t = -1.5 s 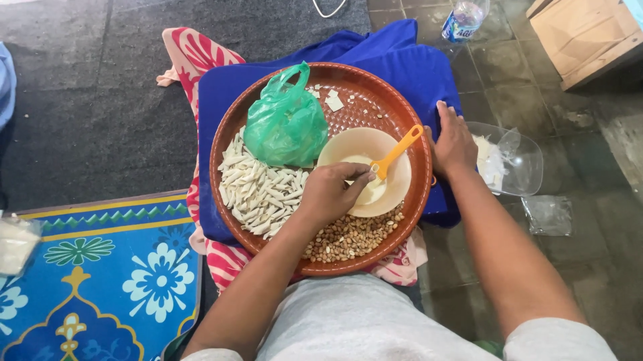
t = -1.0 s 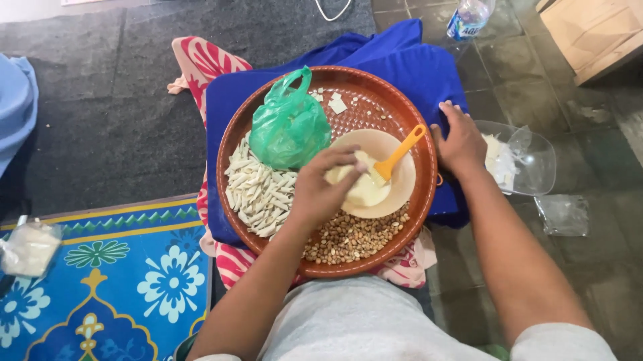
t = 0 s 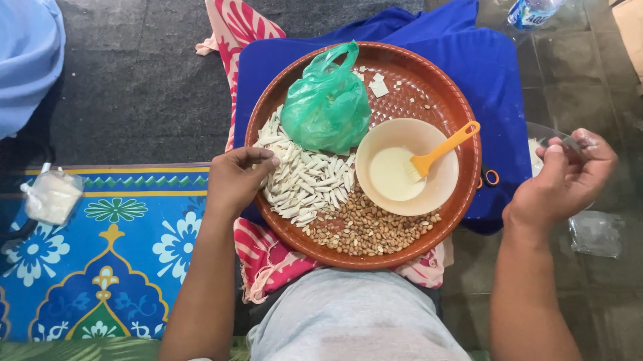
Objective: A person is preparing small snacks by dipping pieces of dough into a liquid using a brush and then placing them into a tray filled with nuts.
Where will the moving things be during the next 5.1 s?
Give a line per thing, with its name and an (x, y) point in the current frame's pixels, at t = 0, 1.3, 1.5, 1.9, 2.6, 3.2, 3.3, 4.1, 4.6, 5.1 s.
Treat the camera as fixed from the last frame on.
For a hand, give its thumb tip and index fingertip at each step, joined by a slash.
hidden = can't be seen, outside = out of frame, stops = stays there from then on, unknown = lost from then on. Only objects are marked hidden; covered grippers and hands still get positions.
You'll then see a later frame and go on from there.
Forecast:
cream plastic bowl: (407, 166) (418, 154) (416, 148) stops
left hand: (274, 164)/(269, 159) (308, 246)/(300, 266) (331, 195)/(334, 187) (331, 136)/(342, 116) (319, 122)/(336, 123) (311, 136)/(308, 112) (305, 136)/(304, 106) (301, 118)/(320, 105) (313, 111)/(315, 107) (310, 112)/(308, 116)
right hand: (555, 151)/(579, 136) (410, 216)/(409, 217) (413, 211)/(408, 206) (401, 232)/(400, 221) (358, 238)/(360, 232) (373, 218)/(371, 209) (370, 214)/(371, 209) (375, 238)/(376, 232) (378, 253)/(379, 251) (377, 255)/(378, 252)

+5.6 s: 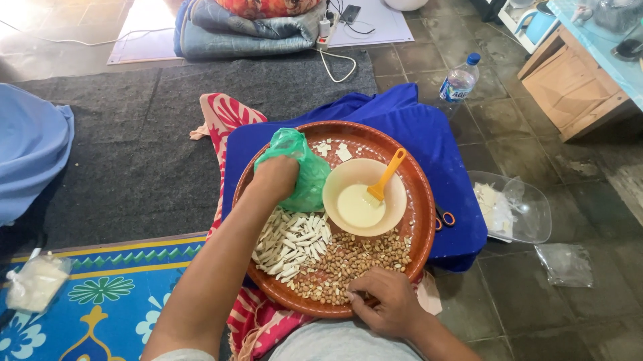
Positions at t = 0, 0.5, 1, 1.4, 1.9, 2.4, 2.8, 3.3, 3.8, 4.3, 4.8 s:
green plastic bag: (303, 172) (302, 172) (299, 167) (290, 169) stops
small square dough wrapper: hidden hidden hidden (284, 166) (335, 240) (348, 247) (348, 253) (353, 260) (348, 248) (349, 239) (341, 202)
left hand: (285, 178)/(286, 178) (285, 177)/(286, 178) (284, 169)/(284, 169) (272, 171)/(271, 173) (318, 243)/(321, 244) (337, 251)/(341, 242) (342, 257)/(345, 251) (351, 265)/(353, 260) (348, 242)/(351, 245) (347, 236)/(349, 237) (340, 206)/(339, 191)
right hand: (353, 297)/(353, 293) (350, 295)/(349, 292) (350, 293)/(350, 290) (351, 289)/(351, 283) (346, 253)/(348, 245) (354, 257)/(355, 248) (355, 258)/(357, 234) (357, 263)/(358, 240) (367, 244)/(353, 238) (395, 202)/(405, 209) (386, 173)/(394, 168)

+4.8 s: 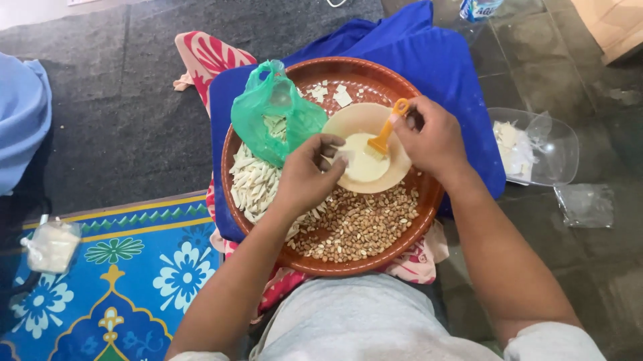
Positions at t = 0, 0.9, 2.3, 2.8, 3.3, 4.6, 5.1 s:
orange pastry brush: (387, 130) (405, 136) stops
small square dough wrapper: (344, 158) (361, 148) (369, 161) (370, 162) (369, 162) (368, 173) (368, 170)
left hand: (342, 163)/(340, 146) (353, 152)/(341, 133) (364, 162)/(351, 147) (361, 169)/(350, 159) (356, 173)/(345, 164) (367, 182)/(350, 168) (359, 181)/(342, 170)
right hand: (395, 122)/(404, 115) (434, 136)/(433, 133) (384, 175)/(373, 159) (377, 168)/(383, 164) (367, 172)/(371, 171) (375, 186)/(364, 168) (395, 184)/(383, 170)

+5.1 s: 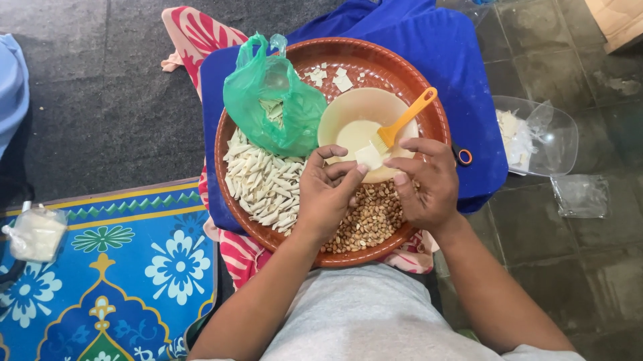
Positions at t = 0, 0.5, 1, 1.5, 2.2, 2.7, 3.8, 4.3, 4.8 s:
small square dough wrapper: (370, 157) (377, 163) (374, 166) (379, 165) (383, 176) (382, 183) (378, 186) stops
left hand: (360, 169)/(342, 156) (366, 174)/(350, 165) (360, 182)/(347, 168) (370, 188)/(355, 169) (374, 188)/(354, 169) (374, 190)/(352, 169) (376, 195)/(345, 169) (375, 195)/(349, 174) (377, 198)/(350, 177)
right hand: (398, 173)/(386, 158) (373, 181)/(378, 170) (374, 178)/(375, 170) (379, 177)/(383, 172) (387, 185)/(388, 175) (389, 187)/(386, 181) (388, 193)/(381, 184) (387, 199)/(380, 182) (387, 204)/(376, 186)

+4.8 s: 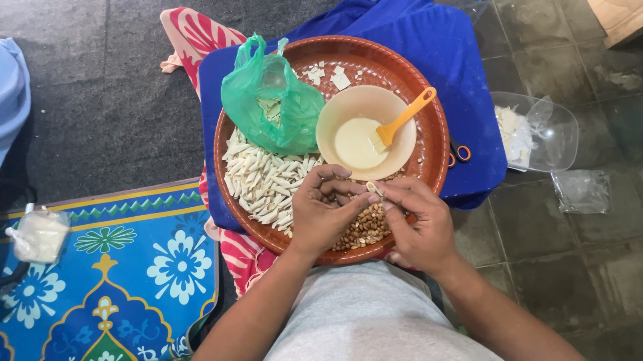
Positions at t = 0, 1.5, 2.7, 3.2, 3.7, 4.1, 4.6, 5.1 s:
small square dough wrapper: (374, 189) (365, 195) (367, 199) (353, 206) (350, 199) (353, 192) (356, 195) (304, 188)
left hand: (374, 196)/(347, 175) (373, 201)/(351, 182) (370, 201)/(356, 178) (346, 211)/(334, 192) (358, 210)/(343, 193) (355, 199)/(342, 191) (356, 205)/(345, 191) (305, 198)/(281, 181)
right hand: (384, 202)/(373, 184) (369, 209)/(362, 182) (373, 214)/(367, 187) (370, 220)/(358, 205) (360, 213)/(358, 206) (363, 212)/(358, 205) (368, 207)/(362, 198) (366, 216)/(365, 197)

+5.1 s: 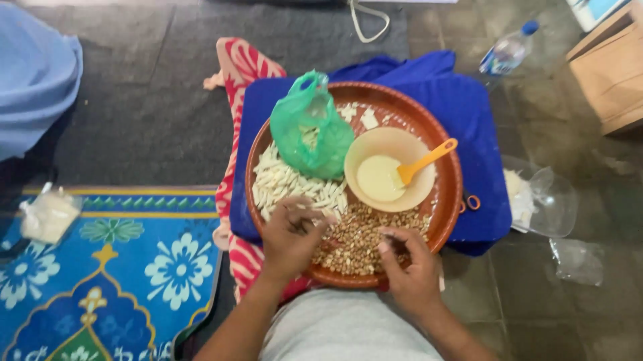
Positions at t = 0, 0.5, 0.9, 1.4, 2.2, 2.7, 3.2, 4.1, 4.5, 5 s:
green plastic bag: (309, 132) (309, 132) (309, 132) (309, 132) (322, 140) stops
small square dough wrapper: (328, 215) (269, 179) hidden hidden hidden hidden hidden hidden hidden hidden
left hand: (327, 224)/(307, 205) (275, 185)/(255, 171) (273, 197)/(272, 185) (268, 187)/(272, 167) (305, 135)/(305, 136) (304, 140)/(306, 138) (311, 128)/(311, 128) (306, 119)/(310, 118) (309, 123)/(313, 116) (309, 136)/(309, 120)
right hand: (382, 249)/(383, 232) (376, 254)/(374, 242) (375, 256)/(374, 243) (371, 256)/(370, 238) (372, 258)/(370, 239) (372, 259)/(369, 245) (366, 271)/(362, 260) stops

